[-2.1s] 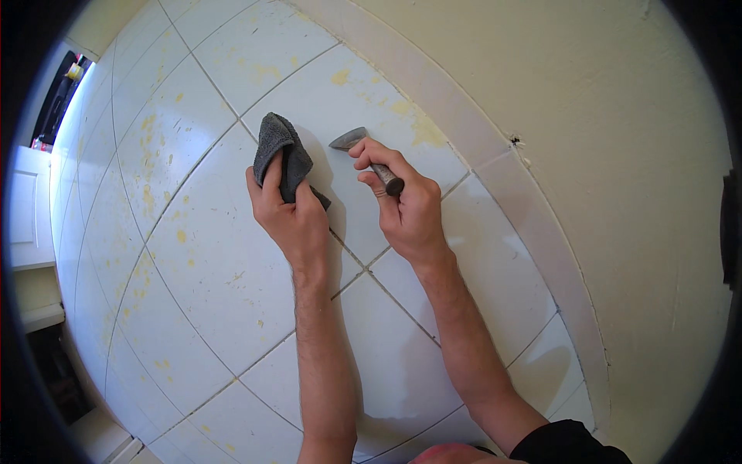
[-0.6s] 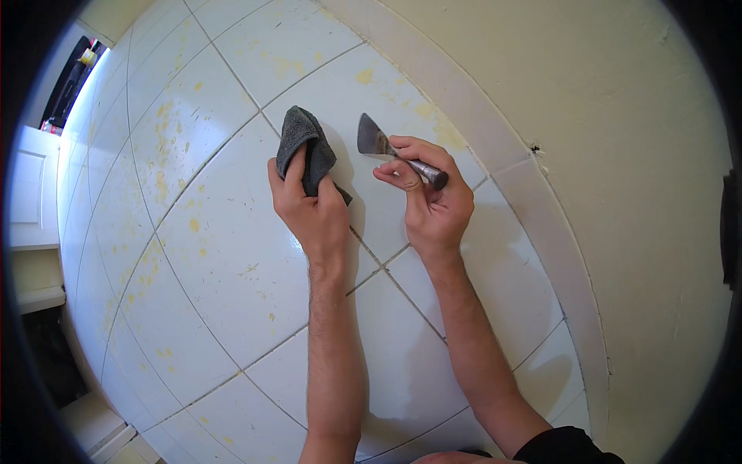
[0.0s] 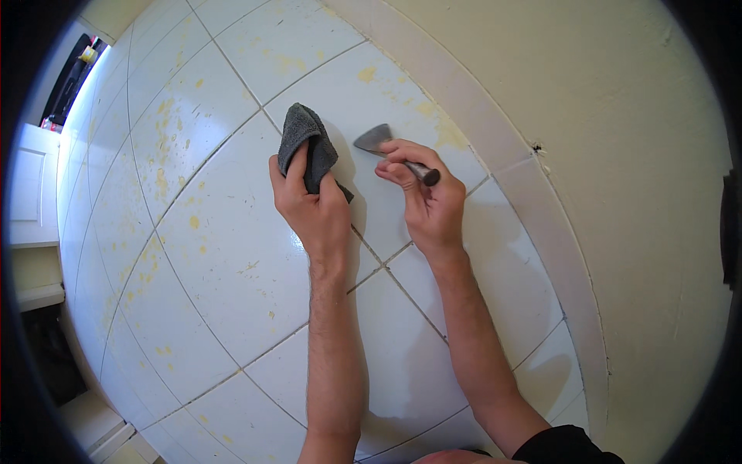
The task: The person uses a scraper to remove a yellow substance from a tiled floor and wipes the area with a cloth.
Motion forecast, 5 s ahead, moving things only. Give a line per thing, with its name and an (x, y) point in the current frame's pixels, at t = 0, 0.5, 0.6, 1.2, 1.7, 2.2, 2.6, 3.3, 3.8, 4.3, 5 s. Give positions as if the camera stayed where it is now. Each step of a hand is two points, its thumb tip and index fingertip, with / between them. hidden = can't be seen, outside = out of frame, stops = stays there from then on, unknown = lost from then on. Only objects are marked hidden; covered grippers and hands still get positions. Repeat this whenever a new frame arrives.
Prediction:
dark gray cloth: (310, 145) (310, 146) (309, 145) (309, 146) (307, 146) (359, 155) (328, 88) (367, 167) (284, 168) (276, 165) (288, 164)
metal scraper: (394, 154) (393, 151) (395, 150) (394, 152) (396, 154) (456, 160) (447, 159) (485, 176) (449, 160) (403, 167) (395, 164)
left hand: (318, 170)/(311, 139) (319, 173)/(311, 139) (318, 174)/(312, 140) (319, 172)/(313, 140) (315, 171)/(309, 138) (392, 189)/(394, 166) (356, 99)/(351, 84) (386, 201)/(396, 181) (302, 184)/(289, 157) (291, 183)/(270, 158) (303, 183)/(285, 156)
right hand: (392, 162)/(394, 155) (390, 155)/(395, 149) (393, 154)/(396, 148) (390, 156)/(395, 149) (392, 156)/(398, 149) (455, 164)/(459, 159) (445, 164)/(453, 158) (492, 199)/(489, 181) (454, 168)/(464, 158) (408, 161)/(413, 157) (398, 161)/(397, 158)

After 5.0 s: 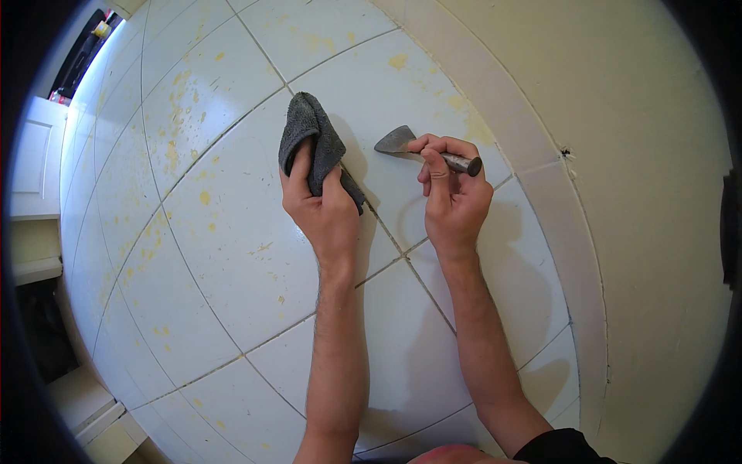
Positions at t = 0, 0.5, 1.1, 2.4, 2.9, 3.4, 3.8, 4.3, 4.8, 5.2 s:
metal scraper: (425, 153) (426, 154) (411, 158) (404, 166) (402, 164) (428, 175) (421, 163) (442, 147) (440, 142) (436, 137)
right hand: (430, 150)/(428, 147) (428, 150)/(428, 147) (414, 157)/(415, 155) (407, 161)/(411, 162) (407, 159)/(410, 158) (433, 164)/(431, 167) (435, 155)/(428, 162) (464, 142)/(459, 141) (460, 135)/(455, 135) (448, 132)/(444, 132)

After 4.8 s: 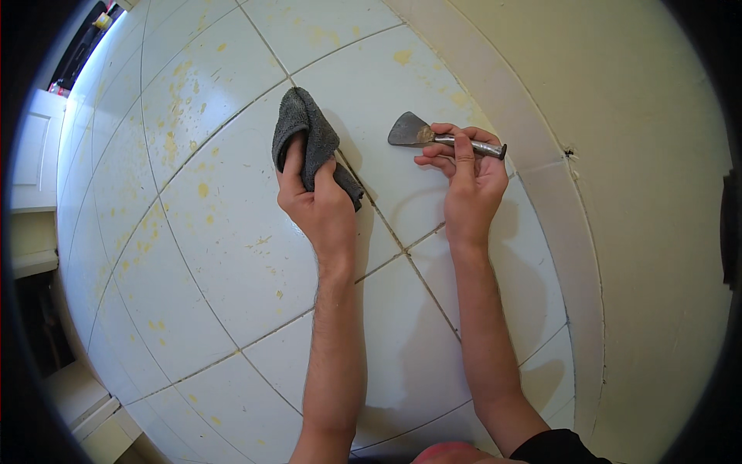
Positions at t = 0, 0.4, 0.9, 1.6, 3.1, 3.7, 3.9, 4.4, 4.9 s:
metal scraper: (443, 138) (439, 133) (419, 136) (420, 133) (394, 146) (386, 148) (382, 154) (375, 160) (373, 166)
right hand: (463, 132)/(458, 132) (452, 129)/(447, 128) (441, 129)/(437, 128) (432, 127)/(430, 127) (390, 152)/(388, 145) (386, 154)/(385, 146) (386, 158)/(386, 151) (370, 168)/(376, 152) (365, 177)/(366, 158)

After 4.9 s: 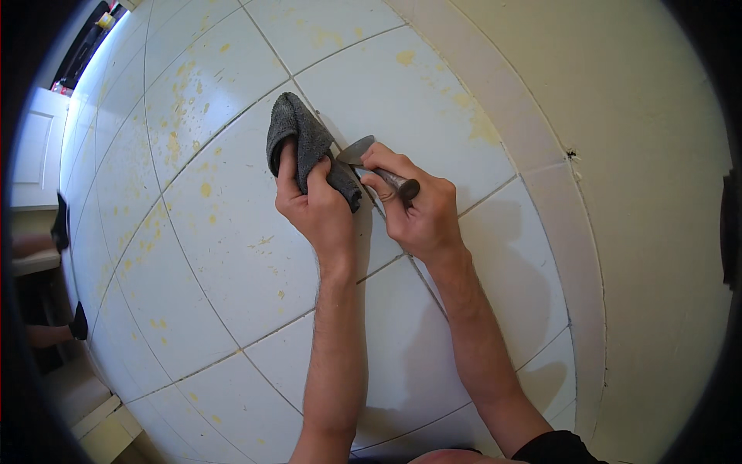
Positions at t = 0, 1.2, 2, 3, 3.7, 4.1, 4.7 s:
dark gray cloth: (304, 142) (299, 145) (304, 143) (303, 142) (288, 150) (301, 146) (318, 139)
metal scraper: (377, 167) (370, 163) (406, 160) (494, 190) (541, 173) (545, 174) (555, 192)
left hand: (319, 159)/(301, 130) (315, 160)/(296, 134) (319, 159)/(298, 132) (322, 164)/(295, 134) (309, 172)/(280, 143) (323, 168)/(289, 136) (337, 164)/(307, 131)
right hand: (369, 178)/(370, 159) (369, 176)/(374, 154) (395, 166)/(404, 150) (489, 185)/(486, 174) (550, 191)/(552, 172) (555, 193)/(558, 178) (584, 201)/(589, 193)

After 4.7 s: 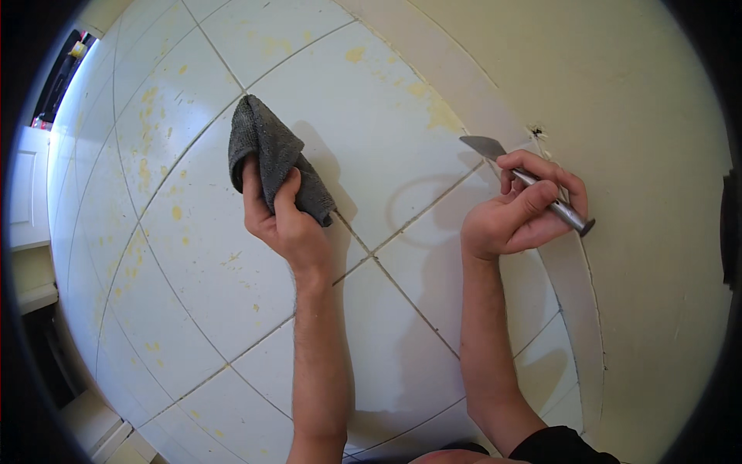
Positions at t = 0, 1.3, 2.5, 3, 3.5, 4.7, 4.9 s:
dark gray cloth: (269, 152) (272, 155) (294, 145) stops
metal scraper: (522, 176) (442, 144) (488, 156) (491, 165) (463, 151) stops
left hand: (289, 174)/(260, 144) (290, 179)/(253, 153) (308, 167)/(288, 139) stops
right hand: (556, 183)/(562, 173) (451, 127)/(448, 132) (509, 147)/(501, 145) (535, 158)/(506, 153) (485, 137)/(466, 140) (470, 133)/(456, 135) (470, 132)/(456, 137)

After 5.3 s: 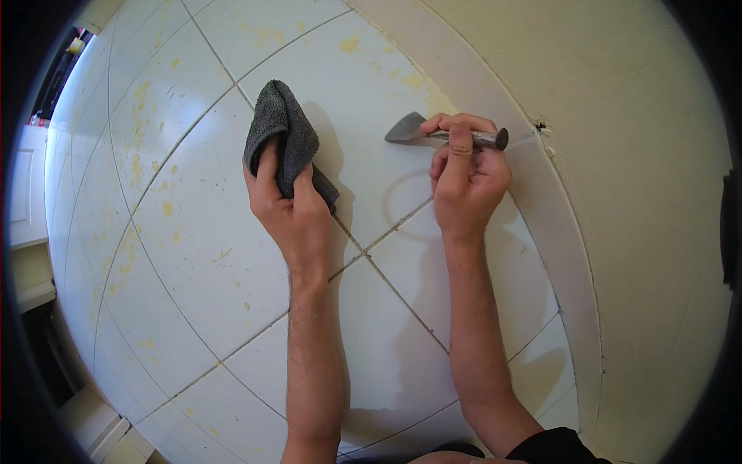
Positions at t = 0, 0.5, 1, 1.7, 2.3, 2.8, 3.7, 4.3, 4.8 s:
metal scraper: (442, 133) (440, 135) (444, 141) (438, 144) (429, 132) (423, 133) (423, 132) (427, 127) (425, 124)
right hand: (457, 120)/(445, 128) (451, 125)/(442, 126) (453, 125)/(444, 129) (444, 129)/(438, 135) (439, 127)/(428, 131) (429, 128)/(426, 132) (425, 128)/(425, 128) stops

